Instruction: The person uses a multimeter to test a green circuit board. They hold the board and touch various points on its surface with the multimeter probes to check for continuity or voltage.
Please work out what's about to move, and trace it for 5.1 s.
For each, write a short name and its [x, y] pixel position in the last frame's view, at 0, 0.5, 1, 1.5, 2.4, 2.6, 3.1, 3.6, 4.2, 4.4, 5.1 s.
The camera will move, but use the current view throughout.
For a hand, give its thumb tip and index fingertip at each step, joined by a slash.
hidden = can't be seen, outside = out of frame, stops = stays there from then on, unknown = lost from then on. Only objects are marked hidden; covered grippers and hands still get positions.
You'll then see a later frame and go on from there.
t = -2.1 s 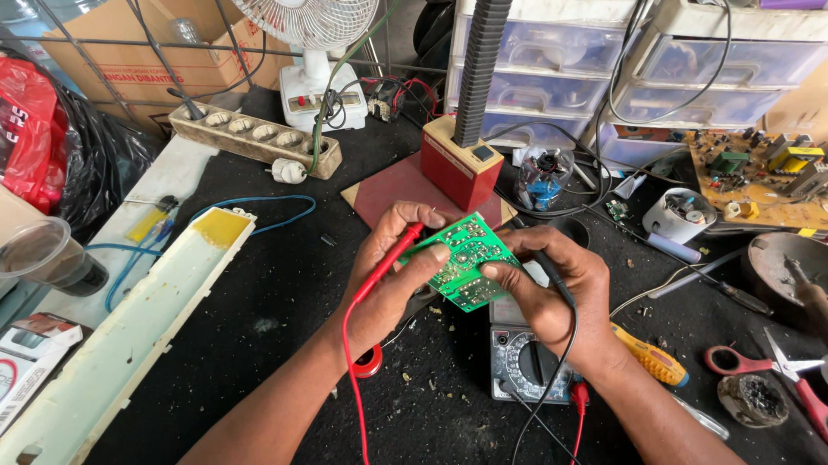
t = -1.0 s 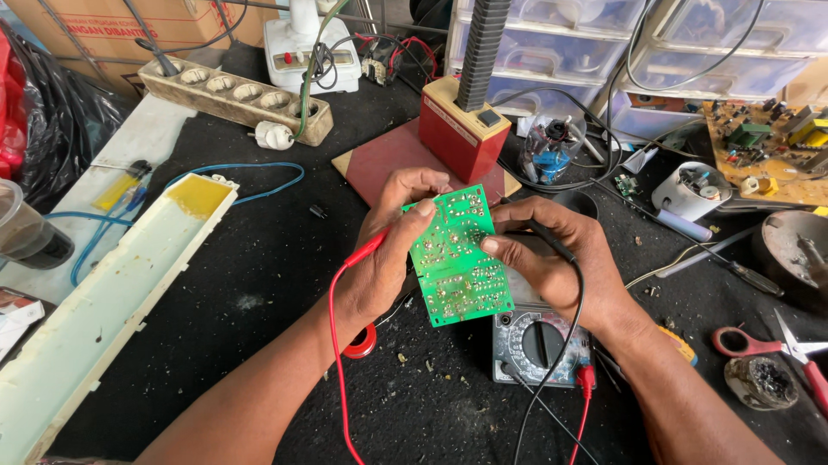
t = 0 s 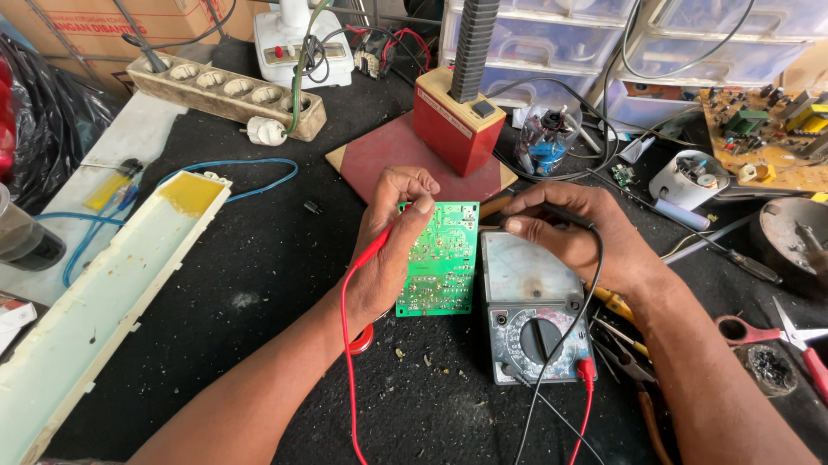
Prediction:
red multimeter probe: [375, 245] [397, 268] [422, 247] [419, 219] [412, 220] stops
black multimeter probe: [554, 212] [509, 243] [521, 241] [572, 196] [551, 206] stops
left hand: [424, 199]/[424, 200] [453, 227]/[452, 157] [463, 231]/[455, 219] [445, 216]/[442, 217] [441, 217]/[428, 229] stops
right hand: [500, 220]/[498, 211] [474, 250]/[467, 226] [483, 232]/[477, 227] [544, 188]/[529, 157] [518, 204]/[505, 203] stops

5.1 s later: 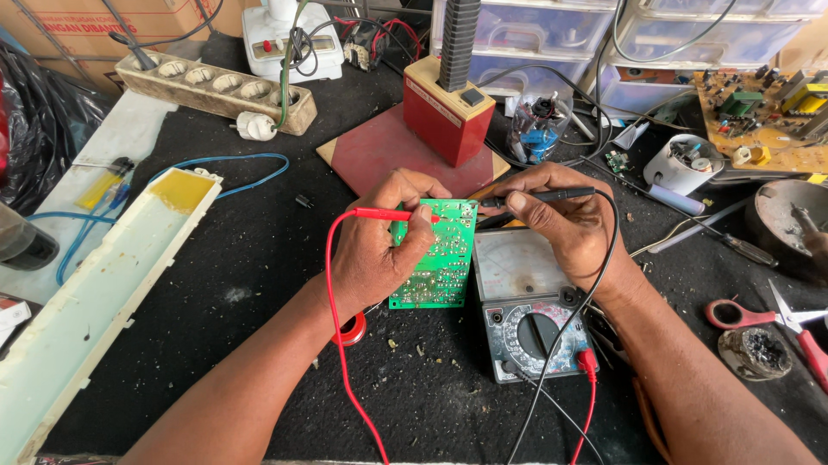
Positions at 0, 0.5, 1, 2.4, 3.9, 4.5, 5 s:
black multimeter probe: [540, 196] [540, 197] [539, 196] [533, 206] [529, 209] stops
left hand: [426, 207]/[411, 222] [427, 208]/[412, 223] [424, 209]/[411, 222] [426, 208]/[414, 224] [426, 210]/[414, 228] [428, 206]/[424, 216] [428, 206]/[428, 213]
right hand: [502, 193]/[491, 192] [505, 195]/[494, 194] [502, 195]/[492, 190] [496, 206]/[490, 208] [490, 210]/[487, 212] stops

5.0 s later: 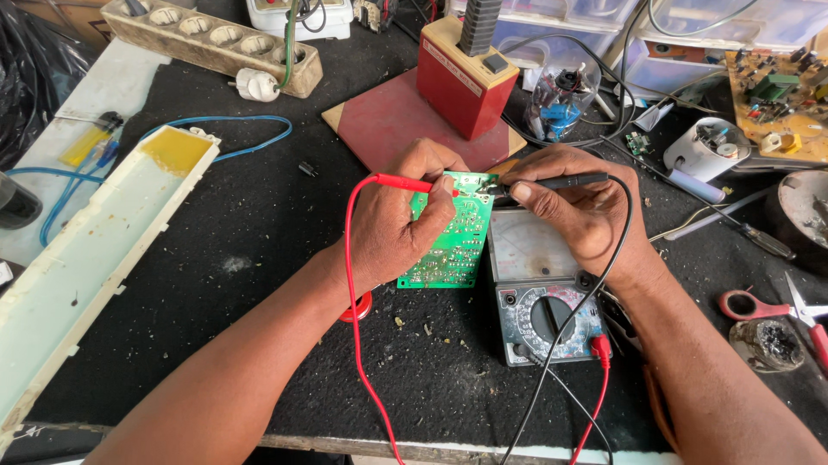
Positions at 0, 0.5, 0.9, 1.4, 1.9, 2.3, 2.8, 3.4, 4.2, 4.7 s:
black multimeter probe: [554, 183] [552, 186] [553, 184] [553, 185] [553, 182] [555, 180] [550, 182] [552, 183] [780, 344] [584, 294]
right hand: [510, 186]/[509, 185] [507, 187]/[506, 185] [510, 184]/[509, 182] [506, 185]/[506, 183] [503, 189]/[507, 184] [509, 186]/[512, 184] [499, 188]/[502, 181] [504, 189]/[505, 182] [824, 424]/[784, 306] [555, 302]/[541, 274]

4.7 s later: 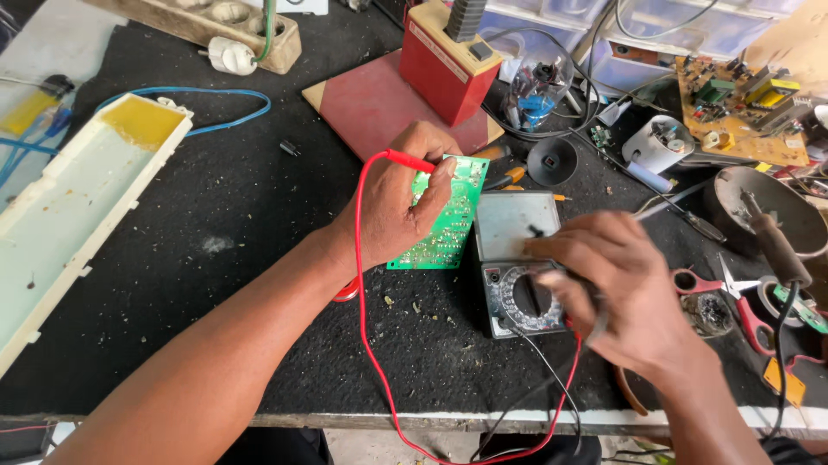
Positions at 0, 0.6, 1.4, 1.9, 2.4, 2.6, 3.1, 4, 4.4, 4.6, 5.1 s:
green circuit board: [439, 213] [441, 213] [441, 213] [442, 212] [442, 213] [445, 212] [455, 210] stops
black multimeter probe: [569, 269] [566, 182] [542, 179] [536, 181] [554, 169] [567, 156] [553, 174] stops
right hand: [544, 276]/[530, 253] [532, 180]/[524, 170] [509, 182]/[501, 172] [504, 185]/[499, 178] [527, 171]/[522, 164] [539, 158]/[526, 152] [528, 176]/[522, 167] [516, 182]/[513, 175] [514, 182]/[514, 177] [516, 180]/[513, 175] [519, 177]/[516, 176]

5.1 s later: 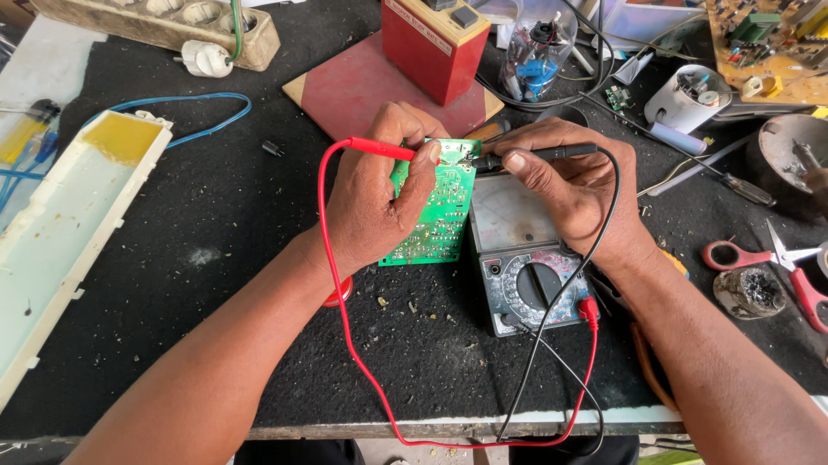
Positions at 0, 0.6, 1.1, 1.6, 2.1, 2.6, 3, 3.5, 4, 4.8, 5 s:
green circuit board: [430, 201] [429, 202] [429, 202] [429, 202] [429, 203] [427, 203] [417, 204] stops

